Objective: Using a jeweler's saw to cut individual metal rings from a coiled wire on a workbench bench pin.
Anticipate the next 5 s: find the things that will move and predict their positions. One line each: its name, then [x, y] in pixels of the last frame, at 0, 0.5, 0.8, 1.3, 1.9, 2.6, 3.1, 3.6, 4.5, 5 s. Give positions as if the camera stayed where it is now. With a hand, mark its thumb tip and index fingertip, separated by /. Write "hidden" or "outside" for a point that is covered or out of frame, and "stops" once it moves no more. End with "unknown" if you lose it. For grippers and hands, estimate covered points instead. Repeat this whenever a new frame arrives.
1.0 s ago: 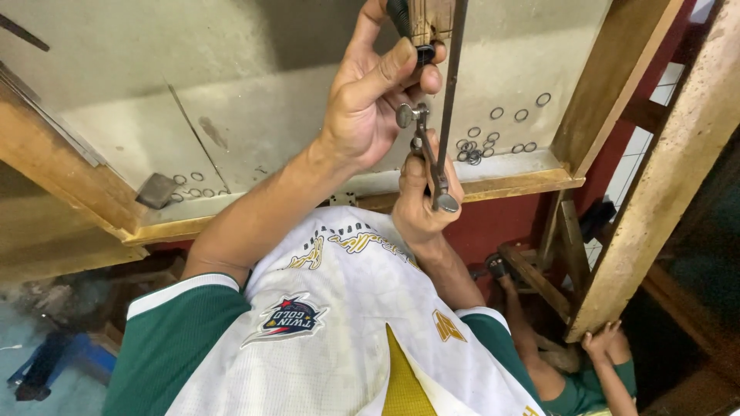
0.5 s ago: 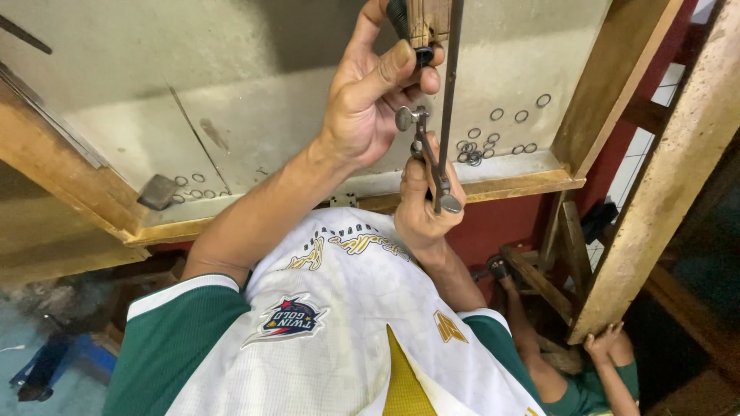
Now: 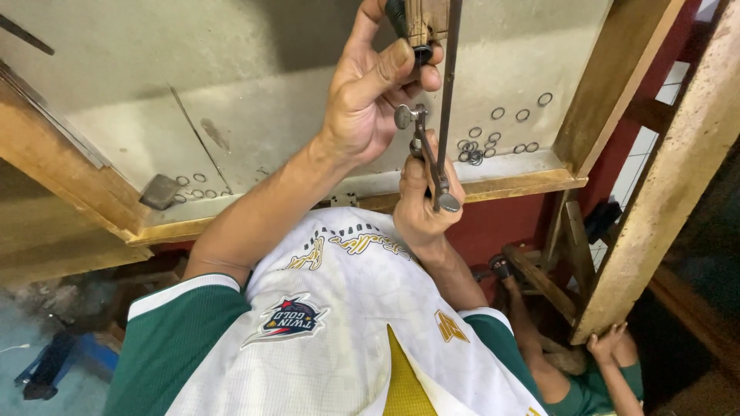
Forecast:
jeweler's saw: [439, 156] [436, 152] [428, 148] [430, 146] [428, 118] [425, 110] [424, 110] [425, 106] [421, 115] [424, 144]
left hand: [409, 55]/[400, 10] [407, 52]/[401, 7] [405, 57]/outside [406, 55]/[410, 1] [401, 44]/[408, 13] [399, 41]/[409, 19] [400, 44]/[408, 24] [398, 42]/[409, 20] [397, 39]/[409, 16] [404, 40]/[405, 2]
right hand: [417, 164]/[432, 136] [414, 159]/[431, 130] [411, 159]/[430, 129] [410, 158]/[427, 129] [407, 151]/[414, 128] [405, 141]/[416, 114] [405, 140]/[418, 113] [405, 138]/[415, 111] [406, 145]/[420, 115] [413, 166]/[423, 139]

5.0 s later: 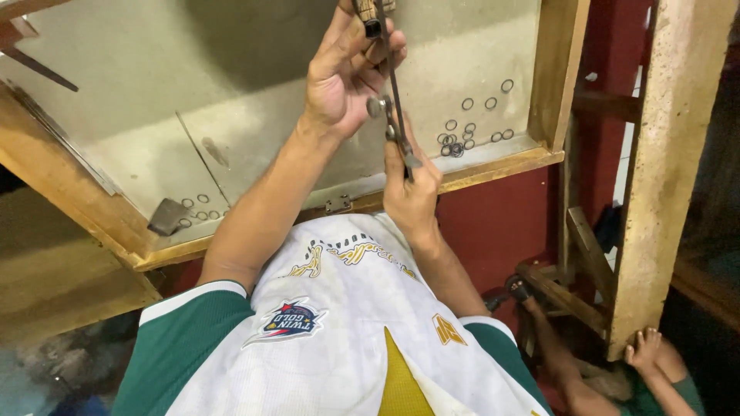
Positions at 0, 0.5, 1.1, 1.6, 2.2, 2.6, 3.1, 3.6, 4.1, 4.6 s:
jeweler's saw: [399, 121] [401, 115] [398, 94] [397, 99] [404, 135] [433, 140] [443, 128] [423, 118] [435, 120] [470, 115]
left hand: [367, 32]/[364, 4] [368, 33]/[367, 4] [368, 30]/[372, 0] [366, 32]/[367, 7] [354, 22]/[372, 14] [357, 84]/[362, 54] [357, 129]/[363, 118] [357, 130]/[358, 134] [361, 133]/[363, 138] [395, 135]/[387, 138]
right hand: [392, 143]/[397, 117] [391, 138]/[400, 109] [387, 123]/[399, 93] [389, 128]/[398, 96] [393, 158]/[401, 129] [403, 164]/[413, 135] [395, 163]/[396, 127] [392, 164]/[389, 135] [390, 172]/[384, 140] [410, 173]/[396, 157]

